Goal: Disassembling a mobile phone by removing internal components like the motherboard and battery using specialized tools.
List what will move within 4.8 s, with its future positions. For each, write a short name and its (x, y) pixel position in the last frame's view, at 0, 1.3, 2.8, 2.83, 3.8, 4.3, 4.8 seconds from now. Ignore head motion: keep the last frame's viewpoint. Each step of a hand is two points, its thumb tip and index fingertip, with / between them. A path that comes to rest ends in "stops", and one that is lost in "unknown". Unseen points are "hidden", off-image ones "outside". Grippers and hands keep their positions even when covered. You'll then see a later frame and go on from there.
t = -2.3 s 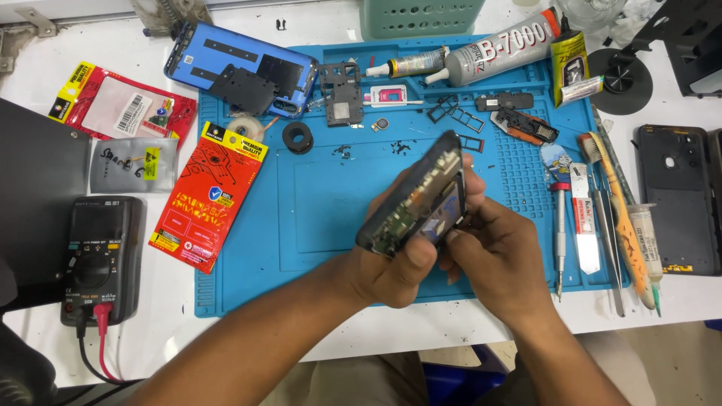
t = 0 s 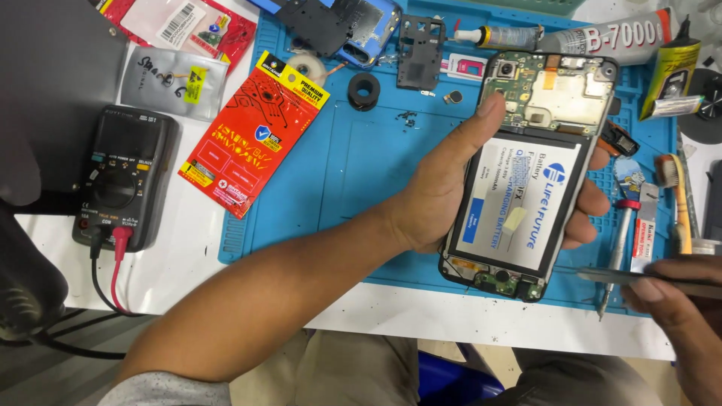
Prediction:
opened smartphone with exposed battery: (528, 177) (536, 191) (534, 194) (535, 194) (528, 188) (528, 183) (530, 191)
metal tweezers: (660, 282) (620, 319) (621, 307) (622, 307) (614, 285) (626, 308) (617, 291)
left hand: (492, 96)/(603, 160) (501, 129)/(547, 101) (503, 110)/(572, 177) (502, 110)/(569, 179) (507, 109)/(585, 169) (507, 106)/(589, 205) (506, 112)/(583, 178)
right hand: (638, 279)/(655, 261) (673, 329)/(643, 309) (627, 307)/(641, 300) (627, 307)/(642, 300) (601, 285)/(614, 277) (621, 298)/(620, 298) (596, 292)/(605, 282)

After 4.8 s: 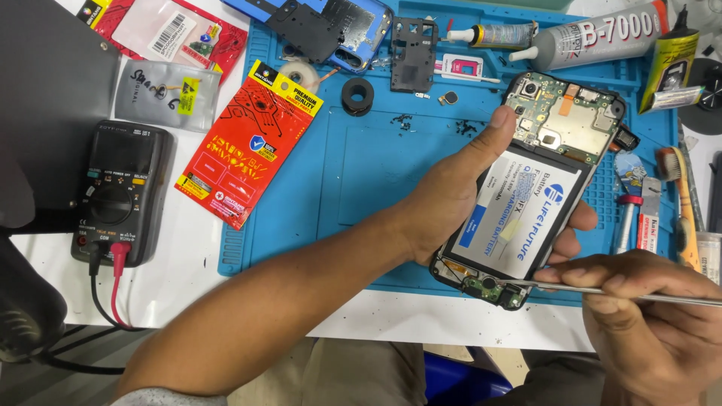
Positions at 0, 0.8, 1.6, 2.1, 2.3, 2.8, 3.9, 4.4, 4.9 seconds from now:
opened smartphone with exposed battery: (526, 192) (525, 190) (530, 192) (511, 159) (523, 161) (510, 172) (529, 215) (515, 201) (504, 185)
metal tweezers: (618, 293) (622, 284) (630, 273) (642, 233) (595, 220) (570, 209) (563, 217) (564, 211) (572, 209)
left hand: (498, 112)/(579, 177) (499, 104)/(589, 195) (500, 104)/(596, 179) (484, 122)/(563, 127) (529, 170)/(572, 140) (566, 237)/(602, 165) (603, 292)/(617, 197) (581, 273)/(601, 173) (573, 238)/(587, 147)
right hand: (598, 292)/(606, 282) (610, 289)/(622, 269) (613, 283)/(620, 260) (569, 258)/(589, 257) (536, 246)/(559, 231) (510, 249)/(547, 218) (533, 259)/(538, 217) (524, 256)/(543, 221) (525, 259)/(546, 230)

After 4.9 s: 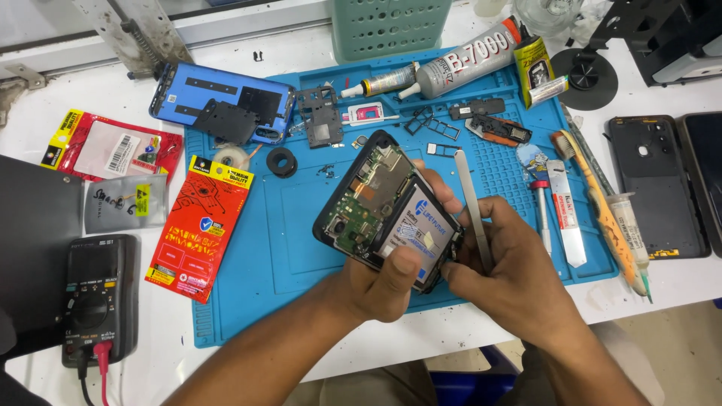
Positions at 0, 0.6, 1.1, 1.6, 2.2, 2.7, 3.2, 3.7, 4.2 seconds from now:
opened smartphone with exposed battery: (393, 212) (392, 211) (393, 211) (393, 212) (378, 195) (375, 188) (374, 185) (372, 187) (382, 191)
metal tweezers: (474, 212) (474, 213) (474, 212) (474, 213) (477, 215) (506, 204) (592, 208) (577, 210) (564, 183)
left hand: (410, 253)/(424, 173) (404, 248)/(418, 169) (408, 249)/(419, 168) (407, 250)/(423, 171) (363, 207)/(404, 150) (341, 176)/(397, 140) (352, 174)/(397, 138) (354, 173)/(395, 139) (361, 171)/(412, 147)
right hand: (449, 265)/(458, 235) (452, 267)/(461, 238) (453, 267)/(462, 240) (456, 266)/(458, 239) (437, 267)/(461, 232) (512, 224)/(501, 218) (601, 225)/(604, 213) (581, 217)/(586, 214) (555, 217)/(595, 150)

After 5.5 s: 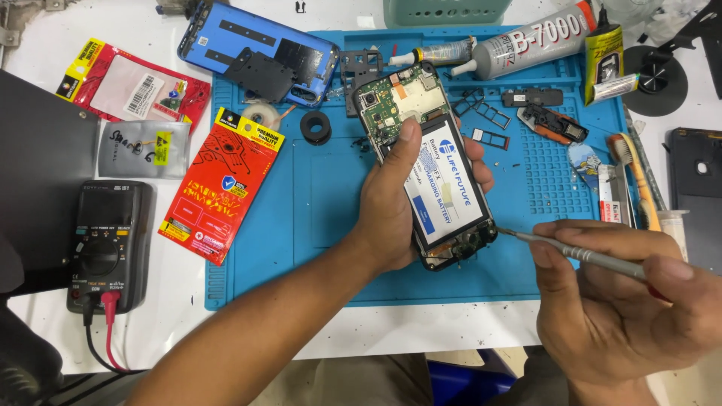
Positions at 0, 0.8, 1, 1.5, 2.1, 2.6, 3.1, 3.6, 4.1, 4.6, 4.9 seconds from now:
opened smartphone with exposed battery: (424, 167) (426, 170) (424, 167) (426, 166) (422, 162) (420, 162) (421, 163) (426, 167) (451, 186) stops
silver precision screwdriver with red cap: (581, 255) (582, 243) (585, 245) (594, 240) (603, 228) (598, 229) (601, 232) (613, 236) (598, 225) (591, 226) (592, 227)
left hand: (410, 126)/(461, 129) (410, 126)/(462, 135) (411, 124)/(464, 139) (407, 123)/(463, 133) (403, 122)/(458, 127) (401, 121)/(456, 129) (400, 121)/(458, 126) (427, 141)/(475, 149) (500, 218)/(449, 125) (501, 226)/(448, 129) (501, 226)/(445, 128)
right hand: (548, 244)/(657, 264) (534, 252)/(661, 245) (555, 245)/(654, 239) (539, 253)/(661, 249) (554, 231)/(675, 213) (550, 242)/(653, 220) (521, 251)/(665, 236) (545, 225)/(679, 227) (563, 210)/(697, 177) (560, 210)/(692, 198) (562, 211)/(698, 193)

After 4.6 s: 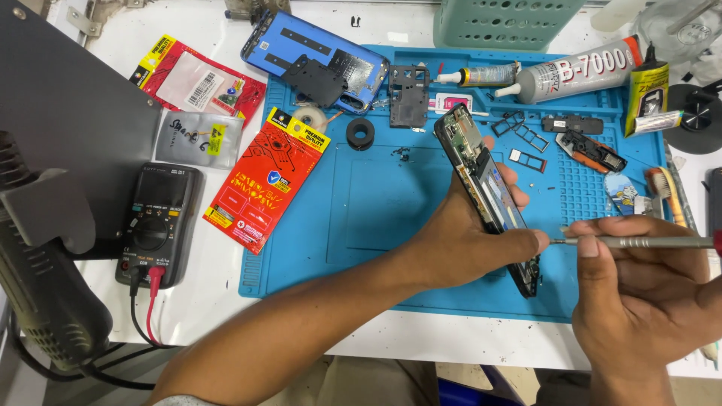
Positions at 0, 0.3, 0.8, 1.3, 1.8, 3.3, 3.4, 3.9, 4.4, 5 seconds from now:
silver precision screwdriver with red cap: (637, 241) (638, 243) (637, 244) (634, 246) (634, 250) (641, 257) (639, 257) (630, 251) (627, 250) (646, 253)
left hand: (539, 239)/(490, 144) (539, 239)/(487, 142) (538, 234)/(488, 141) (537, 231)/(491, 144) (513, 223)/(485, 138) (511, 231)/(509, 163) (512, 231)/(504, 155) (541, 225)/(497, 153) (540, 222)/(498, 156) (508, 208)/(496, 149)
right hand: (596, 231)/outside (598, 232)/outside (595, 233)/outside (586, 236)/(721, 219) (592, 238)/outside (608, 257)/outside (596, 265)/outside (592, 246)/(711, 236) (594, 242)/outside (612, 252)/outside

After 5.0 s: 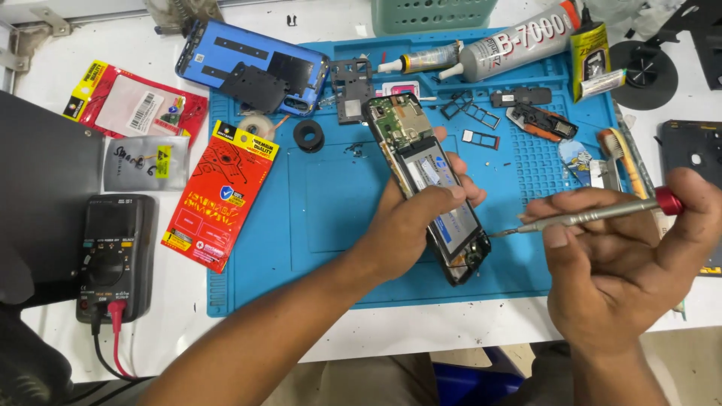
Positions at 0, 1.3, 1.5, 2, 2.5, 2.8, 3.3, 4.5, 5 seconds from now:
opened smartphone with exposed battery: (429, 187) (438, 193) (438, 193) (428, 189) (425, 187) (426, 185) (417, 176) (338, 122) (356, 128)
silver precision screwdriver with red cap: (589, 217) (555, 216) (583, 212) (595, 200) (548, 221) (544, 217) hidden hidden hidden
left hand: (457, 189)/(443, 130) (454, 204)/(479, 134) (455, 208)/(481, 134) (446, 207)/(468, 129) (445, 202)/(464, 126) (444, 202)/(463, 125) (435, 188)/(450, 112) (360, 129)/(354, 59) (380, 141)/(372, 63)
right hand: (560, 219)/(672, 176) (568, 223)/(586, 163) (592, 221)/(642, 158) (602, 205)/(634, 233) (548, 245)/(556, 242) (544, 239)/(555, 230) (532, 187)/(532, 165) (468, 166)/(464, 166) (476, 147)/(457, 129)

